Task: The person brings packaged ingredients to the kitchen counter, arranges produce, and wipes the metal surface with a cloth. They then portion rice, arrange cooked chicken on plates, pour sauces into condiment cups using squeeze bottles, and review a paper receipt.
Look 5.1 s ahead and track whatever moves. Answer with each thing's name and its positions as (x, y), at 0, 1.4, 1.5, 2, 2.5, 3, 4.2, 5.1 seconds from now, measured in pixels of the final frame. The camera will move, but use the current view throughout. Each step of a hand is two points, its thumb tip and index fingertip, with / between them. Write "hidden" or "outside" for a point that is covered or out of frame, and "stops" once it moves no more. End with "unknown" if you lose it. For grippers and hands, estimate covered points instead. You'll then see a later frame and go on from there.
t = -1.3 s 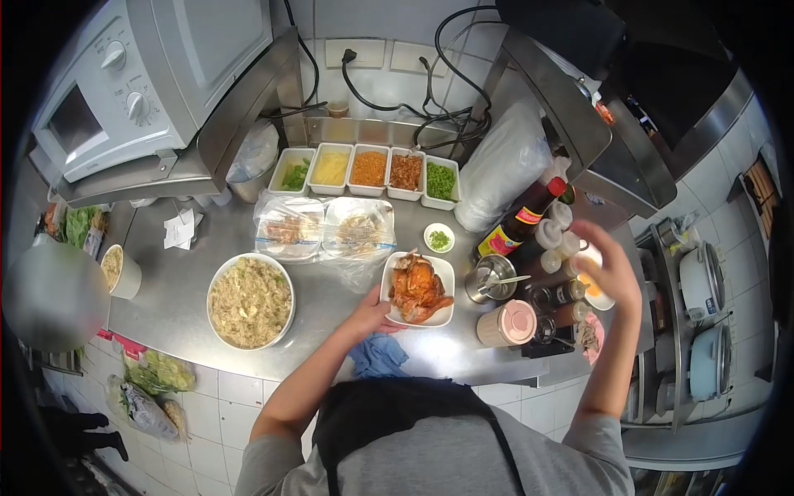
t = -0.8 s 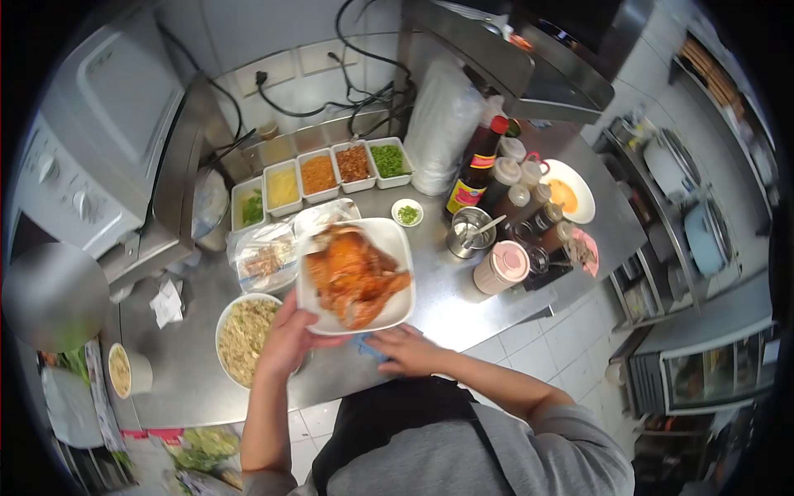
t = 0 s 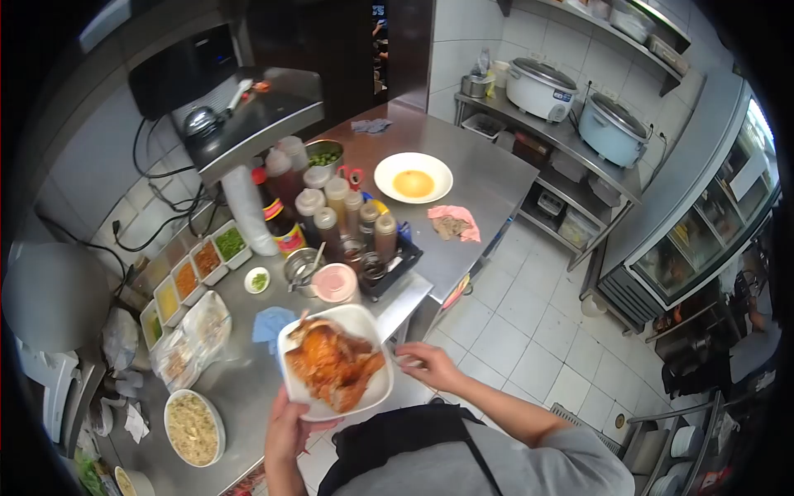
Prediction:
square white dish of roast chicken: (335, 362) (467, 149) (458, 144) (426, 130) stops
round white plate with orange sauce: (413, 179) (413, 179) (413, 179) (413, 179) (413, 179) (413, 179) (377, 145) (342, 141)
left hand: (305, 408)/(304, 372) (463, 211)/(450, 212) (463, 213)/(450, 215) (424, 234)/(416, 250) (400, 244)/(404, 245) (412, 247)/(416, 242) (455, 212)/(446, 208) (457, 210)/(445, 209)
right hand: (407, 364)/(397, 353) (487, 156)/(481, 158) (476, 150)/(470, 152) (445, 130)/(441, 137) (448, 140)/(445, 137) (449, 142)/(448, 138) (405, 145)/(397, 143) (375, 128)/(371, 127)

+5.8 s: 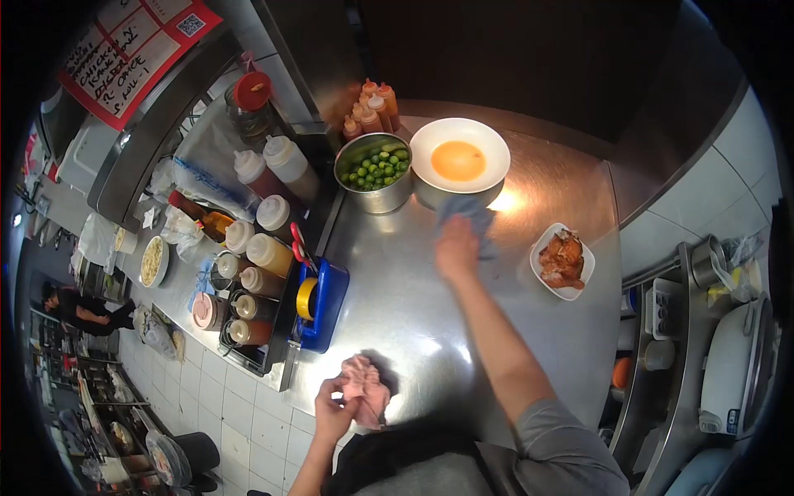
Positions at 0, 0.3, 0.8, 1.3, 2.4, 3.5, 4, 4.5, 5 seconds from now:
pink and brown rag: (363, 388) (351, 390) (356, 391) (373, 368) (360, 338) stops
grey-blue rag: (464, 223) (387, 311) (398, 372) (616, 342) (597, 207) stops
white bowl of fried rice: (154, 262) (154, 262) (154, 262) (154, 262) (154, 262) (153, 262) (168, 301) (156, 384) (396, 356)
left hand: (358, 400)/(348, 384) (344, 403)/(333, 386) (347, 404)/(341, 384) (390, 395)/(378, 362) (198, 348)/(204, 330) (158, 271)/(163, 262) (171, 323)/(174, 317) (167, 416)/(175, 403) (361, 406)/(379, 383)
right hand: (439, 243)/(450, 223) (389, 332)/(382, 308) (401, 407)/(391, 389) (629, 335)/(633, 326) (494, 348)/(494, 331) (377, 385)/(389, 375) (423, 372)/(430, 364) (553, 302)/(562, 296) (589, 293)/(594, 279)

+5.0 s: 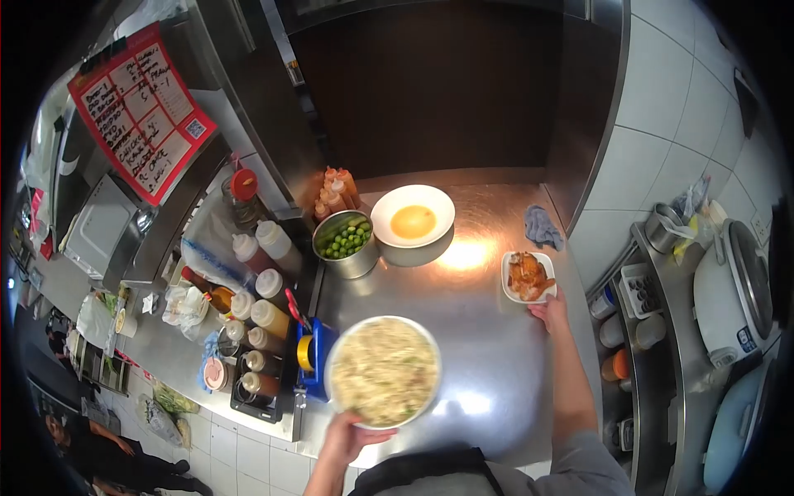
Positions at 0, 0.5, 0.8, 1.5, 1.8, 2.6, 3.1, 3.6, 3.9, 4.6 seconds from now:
square white dish of roast chicken: (528, 278) (544, 284) stops
light blue cloth: (207, 357) (207, 357) (207, 357) (207, 357) (207, 357) (207, 357) (180, 391) (169, 392) (204, 397) (205, 379)
white bowl of fried rice: (383, 372) (477, 317) (476, 309) stops
left hand: (360, 416)/(375, 402) (458, 344)/(453, 330) (441, 370)/(430, 344) (245, 455)/(246, 425) (195, 438)/(194, 419) (184, 376)/(184, 375) (156, 384)/(155, 379) (151, 402)/(150, 399) (184, 396)/(185, 395) (217, 384)/(209, 373)
right hand: (548, 295)/(550, 283) (566, 300)/(569, 288) (566, 305)/(571, 297) (377, 384)/(379, 375) (337, 409)/(336, 390) (335, 408)/(331, 393) unknown

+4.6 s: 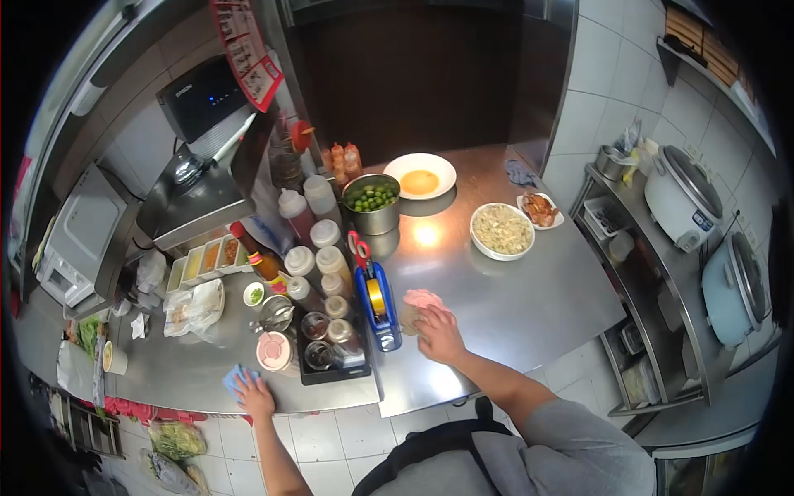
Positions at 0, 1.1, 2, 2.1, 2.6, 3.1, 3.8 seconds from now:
light blue cloth: (241, 381) (278, 393) hidden hidden hidden hidden hidden
translucent plastic drawer: hidden (450, 400) (450, 400) (457, 402) (454, 361) stops
stack of white paper tubs: hidden hidden (531, 332) (531, 332) (531, 332) (534, 320) (532, 408)
left hand: (259, 380)/(245, 371) (492, 483)/(490, 483) (547, 467)/(530, 479) (550, 463)/(532, 476) (558, 458)/(539, 469) stops
right hand: (423, 339)/(418, 323) (450, 345)/(442, 329) (481, 425)/(469, 420) (475, 413)/(464, 407) (466, 376)/(455, 363) (549, 328)/(554, 313) (553, 399)/(550, 393)

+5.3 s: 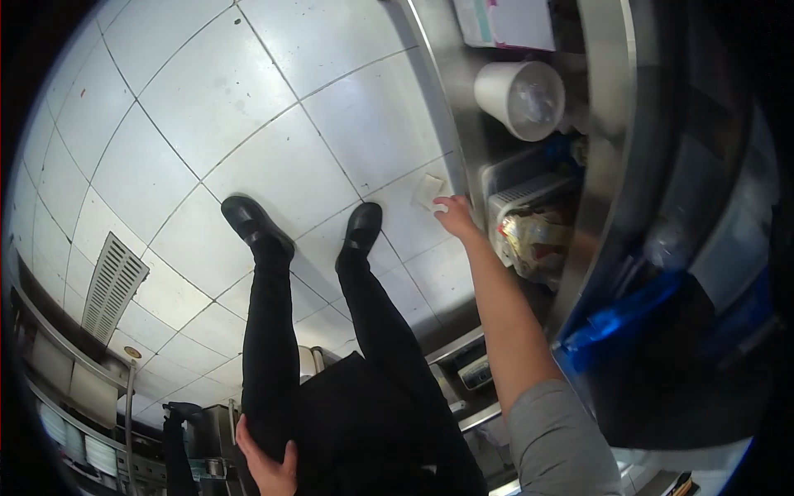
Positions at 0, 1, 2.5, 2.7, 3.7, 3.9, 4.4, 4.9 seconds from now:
paper receipt slip: (429, 192) (305, 376) hidden hidden hidden hidden hidden hidden
left hand: (290, 447)/(245, 417) outside unknown
right hand: (434, 215)/(434, 202) outside unknown

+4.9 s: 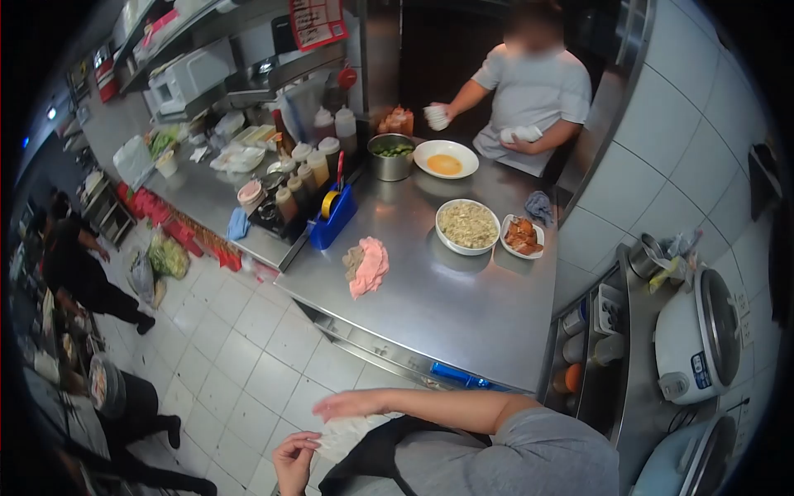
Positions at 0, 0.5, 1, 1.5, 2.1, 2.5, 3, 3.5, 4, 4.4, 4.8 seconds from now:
paper receipt slip: (341, 438) (338, 431) (324, 437) (284, 433) (206, 363) (213, 311) (221, 201) (233, 191) stops
steel pot of green limes: (391, 155) (391, 155) (391, 155) (391, 155) (391, 155) (391, 155) (391, 155) (391, 155) (377, 165) (405, 118) (508, 140)
left hand: (311, 445)/(315, 447) (327, 428)/(325, 422) (300, 434)/(302, 425) (263, 439)/(267, 435) (197, 365)/(200, 363) (204, 315)/(204, 316) (210, 205)/(209, 205) (233, 214)/(228, 210) (233, 217)/(231, 215) stops
right hand: (329, 417)/(318, 413) (340, 427)/(332, 418) (328, 422)/(316, 423) (286, 415)/(278, 423) (271, 345)/(268, 344) (257, 302)/(256, 299) (250, 280)/(253, 277) (353, 186)/(360, 173) (372, 173)/(380, 166) (408, 120)/(418, 113) (494, 148)/(502, 139)

